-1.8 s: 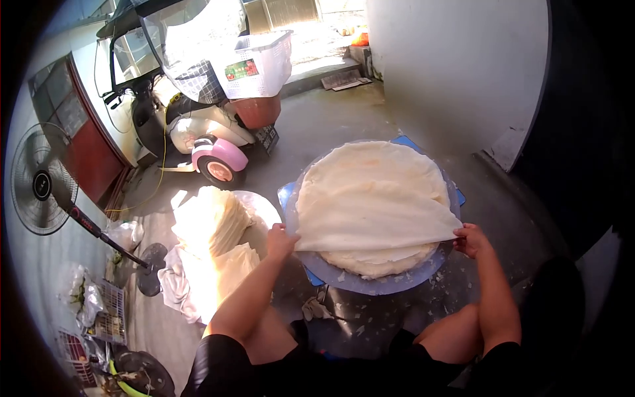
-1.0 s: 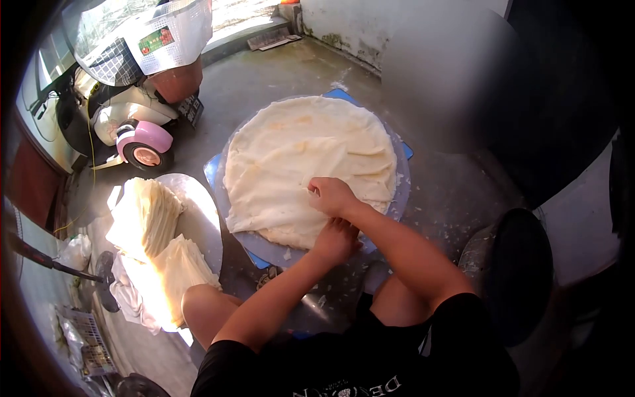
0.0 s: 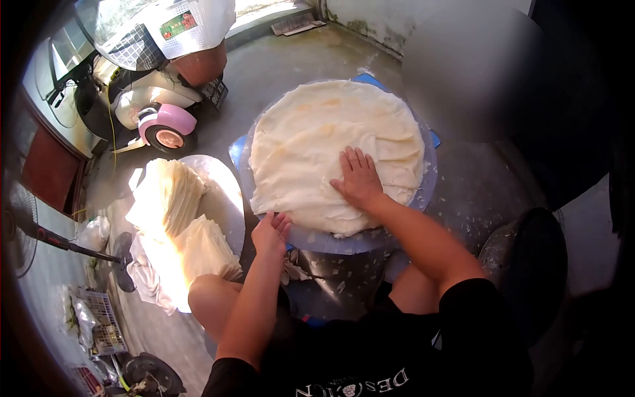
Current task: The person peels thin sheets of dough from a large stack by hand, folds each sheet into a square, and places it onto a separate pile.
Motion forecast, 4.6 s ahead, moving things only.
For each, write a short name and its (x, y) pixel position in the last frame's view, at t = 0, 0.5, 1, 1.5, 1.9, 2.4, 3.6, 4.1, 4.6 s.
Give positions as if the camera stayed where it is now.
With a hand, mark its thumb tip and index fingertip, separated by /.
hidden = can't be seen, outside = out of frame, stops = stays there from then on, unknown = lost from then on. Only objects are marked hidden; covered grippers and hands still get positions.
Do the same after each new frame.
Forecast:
thin pale dough sheet: (319, 179) (333, 173) (353, 163) (355, 164) (346, 169) (314, 159) (174, 271) (180, 264) (197, 236)
thin pale dough sheet: hidden hidden hidden hidden hidden (307, 161) (307, 161) (307, 161) (331, 157)
left hand: (273, 209)/(277, 212) (258, 197)/(260, 203) (371, 194)/(369, 186) (348, 185)/(336, 147) (333, 162)/(317, 135) (243, 189)/(239, 168) (185, 317)/(167, 306) (196, 297)/(180, 279) (278, 227)/(282, 203)
right hand: (336, 178)/(346, 152) (312, 221)/(320, 195) (317, 223)/(320, 201) (359, 199)/(369, 187) (371, 194)/(384, 184) (336, 124)/(335, 115) (196, 227)/(199, 211) (221, 224)/(213, 204) (357, 217)/(352, 199)

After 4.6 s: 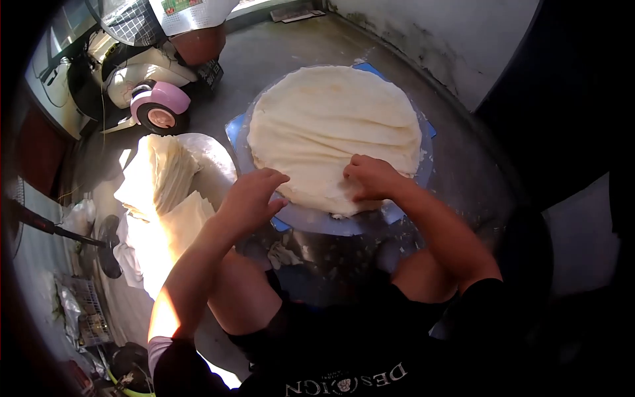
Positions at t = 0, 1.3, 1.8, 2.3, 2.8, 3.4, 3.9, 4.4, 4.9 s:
thin pale dough sheet: (334, 137) (340, 150) (331, 127) (338, 137) (335, 138) (320, 138) (309, 142) (323, 140) (339, 131)
left hand: (281, 203)/(285, 179) (266, 208)/(276, 205) (260, 147)/(261, 148) (257, 164)/(249, 146) (375, 184)/(370, 157) (362, 189)/(360, 173) (270, 186)/(274, 190) (255, 172)/(256, 176) (358, 162)/(355, 154)
right hand: (357, 198)/(352, 180) (375, 226)/(372, 221) (340, 86)/(339, 83) (413, 152)/(419, 147) (411, 134)/(410, 134) (326, 150)/(324, 148) (330, 130)/(336, 110) (318, 196)/(321, 175) (377, 155)/(377, 154)

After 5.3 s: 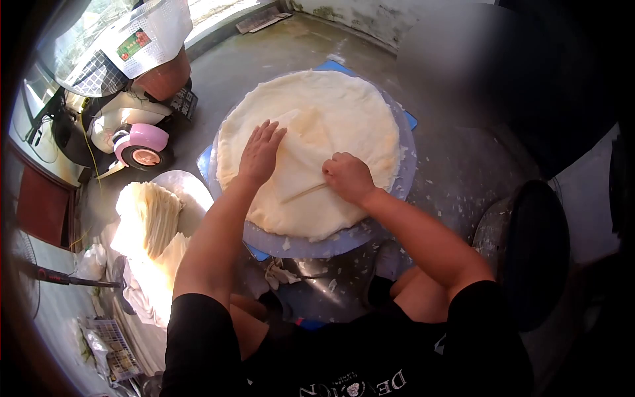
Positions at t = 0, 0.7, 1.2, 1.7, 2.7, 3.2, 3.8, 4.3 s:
thin pale dough sheet: (301, 157) (300, 154) (298, 156) (293, 150) (138, 276) (179, 280) (182, 277) (186, 273)
left hand: (272, 144)/(283, 130) (263, 147)/(272, 131) (265, 145)/(267, 130) (298, 205)/(299, 187) (126, 324)/(136, 297) (165, 317)/(169, 310) (184, 299)/(162, 283) (173, 297)/(157, 279)
right hand: (328, 174)/(329, 173) (331, 173)/(331, 174) (330, 168)/(331, 166) (327, 170)/(337, 166) (117, 244)/(113, 246) (166, 241)/(168, 237) (197, 282)/(177, 260) (237, 199)/(229, 184)

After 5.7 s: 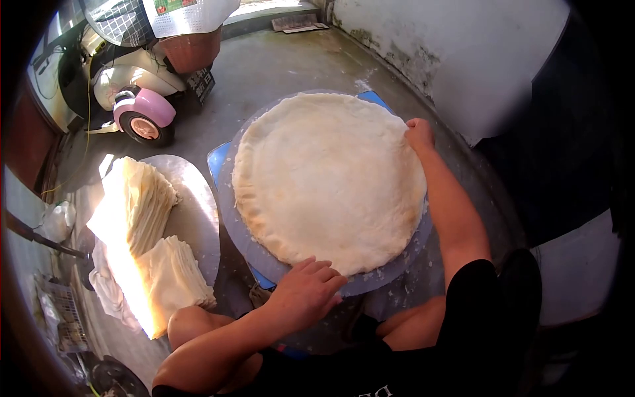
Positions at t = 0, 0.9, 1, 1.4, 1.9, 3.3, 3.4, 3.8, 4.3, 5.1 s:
thin pale dough sheet with small holes: (327, 182) (329, 182) (329, 181) (328, 180) (293, 184) (384, 270) (377, 233) (395, 89) (344, 210) (335, 191)
left hand: (336, 301)/(345, 282) (331, 306)/(340, 287) (330, 306)/(339, 287) (326, 307)/(333, 292) (290, 272)/(294, 245) (79, 169)/(105, 131) (117, 117)/(134, 111) outside (268, 265)/(267, 261) (283, 170)/(282, 151)
right hand: (408, 130)/(407, 125) (403, 145)/(403, 146) (404, 156)/(406, 158) (394, 165)/(398, 162) (326, 180)/(328, 181) unknown

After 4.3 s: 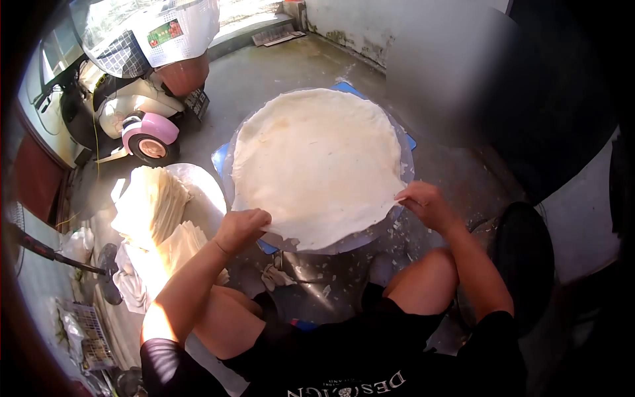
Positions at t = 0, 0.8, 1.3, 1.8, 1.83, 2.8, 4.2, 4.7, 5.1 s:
thin pale dough sheet with small holes: (317, 169) (316, 164) (320, 166) (321, 166) (322, 166) (324, 157) (303, 173) (296, 169) (294, 169)
left hand: (264, 222)/(262, 217) (270, 151)/(267, 136) (284, 208)/(287, 189) (331, 216)/(330, 211) (332, 214)/(331, 209) (350, 119)/(341, 133) (245, 202)/(244, 207) (247, 200)/(243, 205) (231, 200)/(229, 200)
right hand: (404, 196)/(405, 192) (373, 142)/(376, 142) (395, 179)/(402, 183) (403, 180)/(403, 179) (402, 180)/(402, 180) (323, 179)/(315, 176) (319, 173)/(329, 145) (314, 192)/(316, 166) (317, 191)/(319, 167)

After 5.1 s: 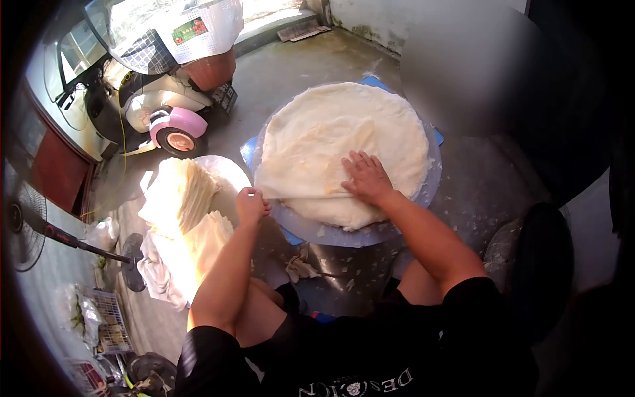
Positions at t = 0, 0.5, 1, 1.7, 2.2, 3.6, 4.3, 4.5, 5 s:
thin pale dough sheet with small holes: (322, 162) (323, 161) (331, 160) (352, 153) (353, 161) (334, 155) (179, 260) (190, 261) (199, 260)
left hand: (259, 191)/(257, 191) (251, 186)/(253, 186) (262, 185)/(261, 186) (375, 189)/(373, 182) (341, 158)/(336, 133) (251, 200)/(252, 183) (147, 292)/(160, 270) (161, 284)/(169, 271) (180, 293)/(169, 289)
right hand: (345, 184)/(346, 160) (346, 184)/(347, 159) (318, 213)/(324, 188) (332, 219)/(332, 205) (370, 185)/(371, 185) (350, 158)/(347, 147) (179, 217)/(179, 215) (204, 224)/(205, 219) (208, 219)/(209, 209)

